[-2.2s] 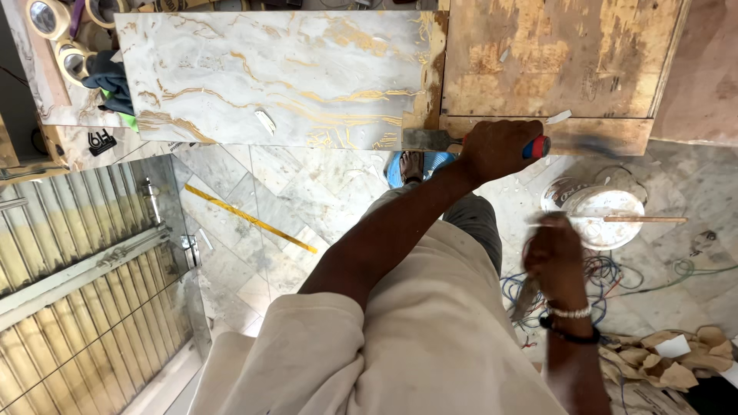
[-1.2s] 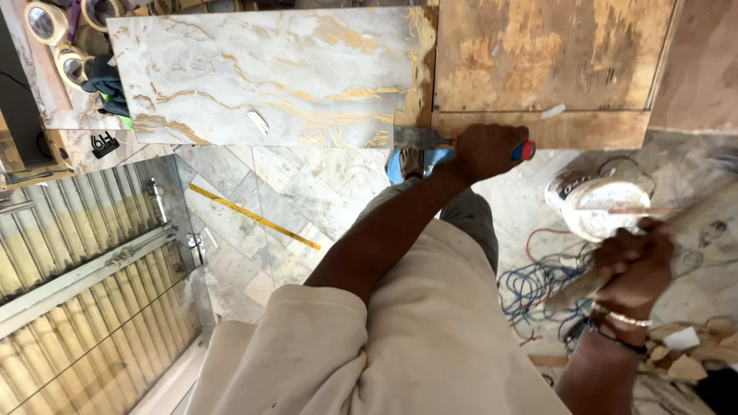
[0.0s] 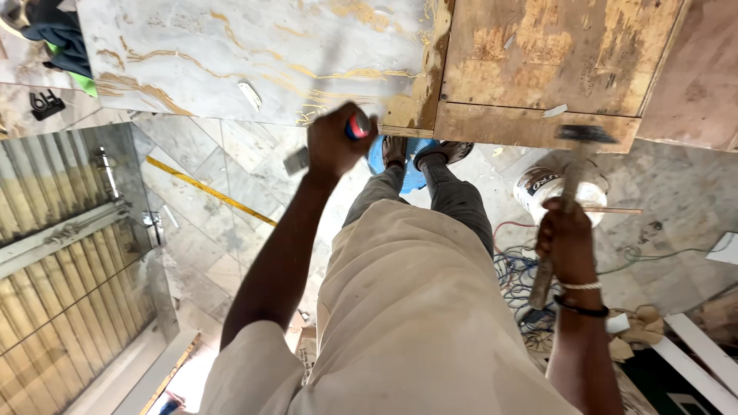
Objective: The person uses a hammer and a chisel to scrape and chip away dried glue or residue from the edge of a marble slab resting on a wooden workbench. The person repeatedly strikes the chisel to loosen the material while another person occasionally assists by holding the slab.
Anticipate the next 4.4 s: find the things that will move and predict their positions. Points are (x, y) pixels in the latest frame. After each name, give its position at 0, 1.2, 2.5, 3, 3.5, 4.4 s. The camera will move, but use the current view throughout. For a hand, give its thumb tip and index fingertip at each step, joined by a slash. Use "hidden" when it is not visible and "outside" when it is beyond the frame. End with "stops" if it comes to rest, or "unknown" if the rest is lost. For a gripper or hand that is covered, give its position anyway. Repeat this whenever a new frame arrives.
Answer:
chisel with red and blue handle: (329, 142) (438, 151) (422, 134) (288, 230) (274, 117) outside
hammer with wooden handle: (563, 213) (532, 30) (535, 25) (298, 178) (280, 91) (550, 36)
left hand: (378, 121)/(359, 123) (435, 122)/(432, 124) (447, 121)/(437, 116) (402, 119)/(399, 121) (389, 107)/(352, 126) (576, 69)/(558, 53)
right hand: (555, 207)/(547, 207) (537, 51)/(544, 32) (543, 46)/(546, 32) (442, 81)/(449, 78) (514, 107)/(527, 97) (549, 58)/(562, 38)

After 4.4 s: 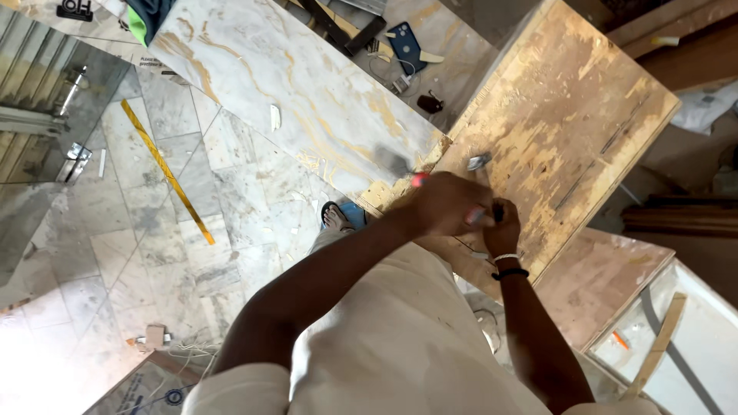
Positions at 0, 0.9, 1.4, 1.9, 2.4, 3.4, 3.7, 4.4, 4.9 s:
chisel with red and blue handle: (484, 135) (470, 161) (471, 180) (469, 182) stops
hammer with wooden handle: (487, 198) (493, 208) (543, 283) (532, 286) (569, 306) (533, 284) (528, 291) (522, 284) (532, 277)
left hand: (483, 225)/(476, 209) (521, 222)/(518, 207) (518, 213)/(516, 195) (508, 210)/(509, 193) (499, 207)/(506, 198) (498, 201)/(506, 193) (498, 205)/(505, 197) (497, 204)/(502, 198) (496, 202)/(499, 199)
right hand: (481, 212)/(493, 204) (487, 215)/(497, 216) (548, 269)/(547, 265) (541, 269)/(534, 261) (583, 289)/(571, 281) (542, 271)/(533, 267) (542, 273)/(532, 272) (535, 260)/(524, 267) (533, 257)/(528, 259)

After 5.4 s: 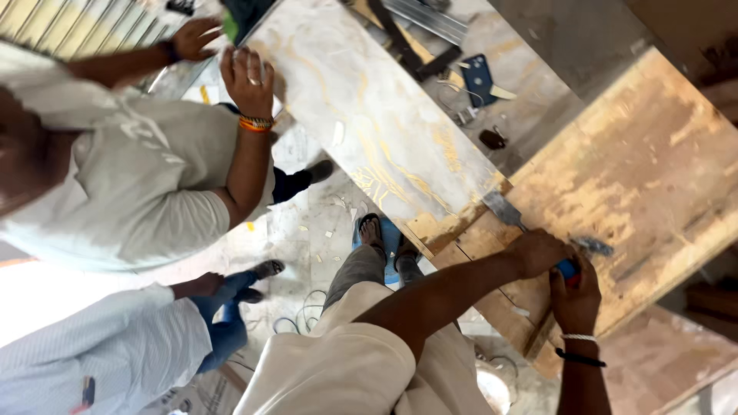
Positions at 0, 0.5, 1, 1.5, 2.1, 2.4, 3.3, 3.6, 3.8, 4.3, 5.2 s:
chisel with red and blue handle: (530, 235) (538, 219) (550, 192) (537, 201) (539, 205) (543, 196) (537, 202) (540, 205) (542, 197) (542, 211) (547, 223)
left hand: (556, 262)/(560, 258) (416, 159)/(386, 131) (414, 151)/(381, 122) (412, 149)/(380, 121) (414, 147)/(381, 118) (415, 151)/(380, 117) (419, 160)/(384, 120) (421, 160)/(386, 119) (423, 161)/(389, 119) (427, 162)/(393, 119) (450, 190)/(390, 129)
right hand: (554, 270)/(574, 255) (548, 230)/(549, 241) (556, 208)/(572, 215) (521, 214)/(538, 217) (526, 216)/(541, 221) (552, 208)/(557, 199) (545, 193)/(544, 195) (537, 204)/(541, 206) (549, 204)/(552, 207) (554, 221)/(556, 222) (555, 227)/(555, 231)

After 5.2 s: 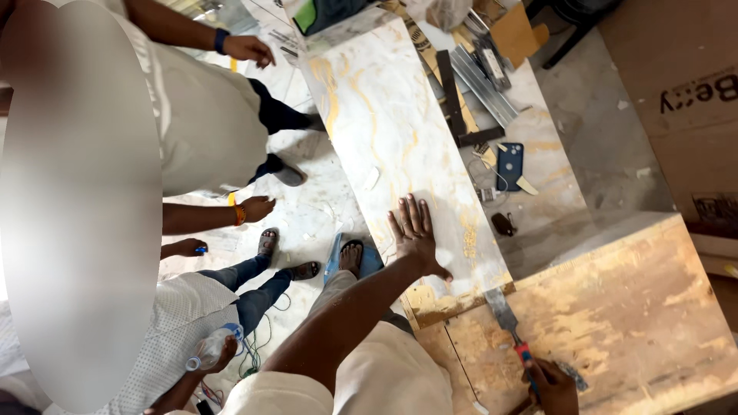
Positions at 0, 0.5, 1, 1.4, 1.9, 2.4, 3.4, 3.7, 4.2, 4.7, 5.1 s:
chisel with red and blue handle: (520, 347) (504, 353) (498, 361) (503, 355) (497, 376) (503, 374) (524, 379) (511, 363) (512, 353) (508, 349) (505, 345)
left hand: (449, 281)/(419, 201) (445, 281)/(416, 203) (419, 297)/(423, 212) (419, 296)/(424, 211) (421, 296)/(427, 211) (421, 295)/(427, 210) (422, 288)/(429, 207) (423, 289)/(431, 208) (494, 379)/(530, 364) (508, 369)/(516, 361) (508, 355)/(512, 353)
right hand: (527, 355)/(525, 358) (510, 372)/(506, 367) (506, 381)/(502, 358) (507, 382)/(510, 361) (512, 401)/(501, 380) (515, 395)/(508, 381) (559, 410)/(547, 405) (546, 391)/(533, 386) (575, 405)/(570, 378) outside/(619, 414) outside

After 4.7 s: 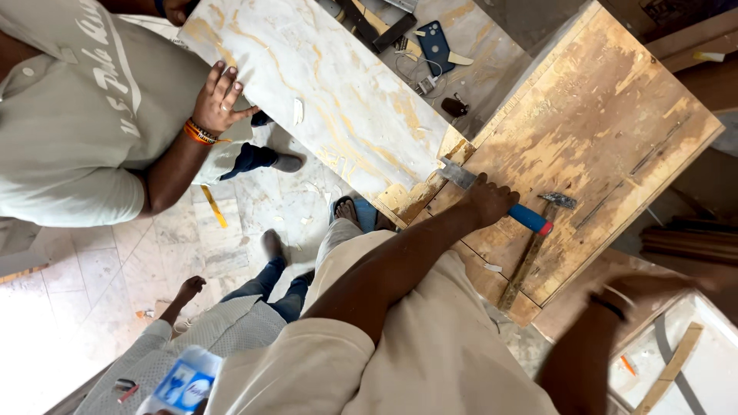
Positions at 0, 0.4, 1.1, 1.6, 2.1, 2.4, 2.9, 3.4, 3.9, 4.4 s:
chisel with red and blue handle: (496, 198) (491, 196) (480, 197) (479, 200) (481, 199) (475, 202) (478, 180) (467, 202) (443, 198) (449, 196)
broken piece of marble-patterned laminate: hidden hidden hidden hidden hidden hidden hidden (434, 167) (412, 151) (421, 158)
left hand: (504, 215)/(508, 203) (497, 203)/(501, 199) (485, 203)/(488, 200) (483, 209)/(486, 201) (484, 211)/(488, 200) (477, 210)/(480, 203) (467, 205)/(477, 187) (428, 189)/(417, 160) (403, 192)/(399, 167) (408, 185)/(407, 174)
right hand: (599, 213)/(607, 191) (646, 226)/(662, 207) (681, 269)/(698, 249) (551, 218)/(562, 193) (614, 240)/(629, 225) (515, 190)/(506, 182) (460, 187)/(470, 167) (476, 219)/(476, 208) (449, 217)/(457, 210) (457, 211)/(458, 200)

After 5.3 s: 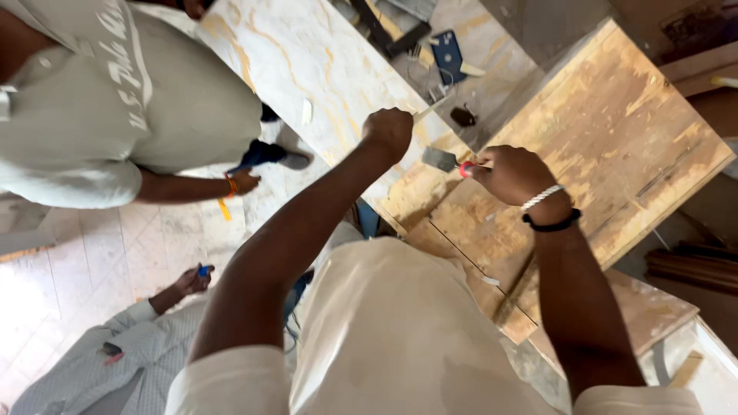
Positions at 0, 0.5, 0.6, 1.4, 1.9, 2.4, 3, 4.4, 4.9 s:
chisel with red and blue handle: (466, 168) (564, 278) (571, 368) (480, 272) (371, 196) (359, 195) (383, 185) (420, 210) (437, 219)
broken piece of marble-patterned laminate: (424, 112) (435, 226) (440, 229) (408, 257) (329, 196) (300, 173) stops
left hand: (399, 130)/(398, 133) (422, 234)/(402, 232) (422, 238)/(404, 235) (392, 259)/(396, 241) (381, 198)/(379, 198) (369, 197)/(372, 205) (393, 185)/(392, 188) (428, 216)/(417, 215) (449, 236)/(466, 226)
right hand: (468, 172)/(480, 163) (556, 295)/(551, 289) (554, 366)/(548, 358) (464, 286)/(461, 288) (400, 211)/(398, 209) (433, 176)/(474, 147) (441, 218)/(459, 192) (431, 236)/(426, 218) (500, 234)/(491, 227)

